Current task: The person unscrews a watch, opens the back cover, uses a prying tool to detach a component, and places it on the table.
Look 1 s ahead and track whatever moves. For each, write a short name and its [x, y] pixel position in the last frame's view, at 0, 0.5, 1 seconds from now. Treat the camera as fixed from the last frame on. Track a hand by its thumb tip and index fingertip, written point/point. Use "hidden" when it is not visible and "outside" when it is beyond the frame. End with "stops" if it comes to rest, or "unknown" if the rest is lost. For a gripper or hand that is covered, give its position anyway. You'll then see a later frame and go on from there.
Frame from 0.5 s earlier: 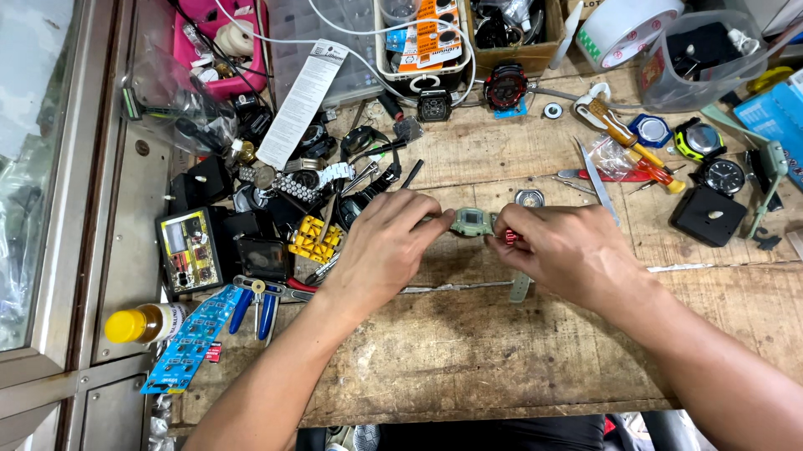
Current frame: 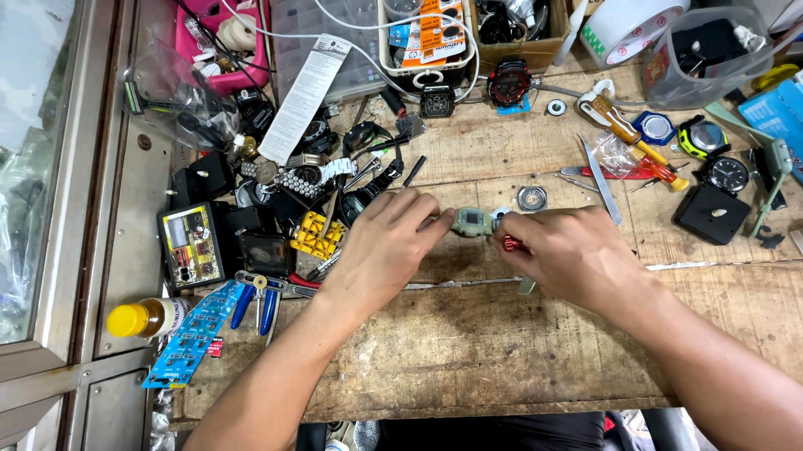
small red screwdriver: [512, 243] [525, 233] [530, 224]
left hand: [429, 216]/[447, 221] [415, 213]/[448, 209] [414, 193]/[413, 167]
right hand: [509, 252]/[505, 236] [505, 239]/[511, 229] [499, 231]/[495, 228]

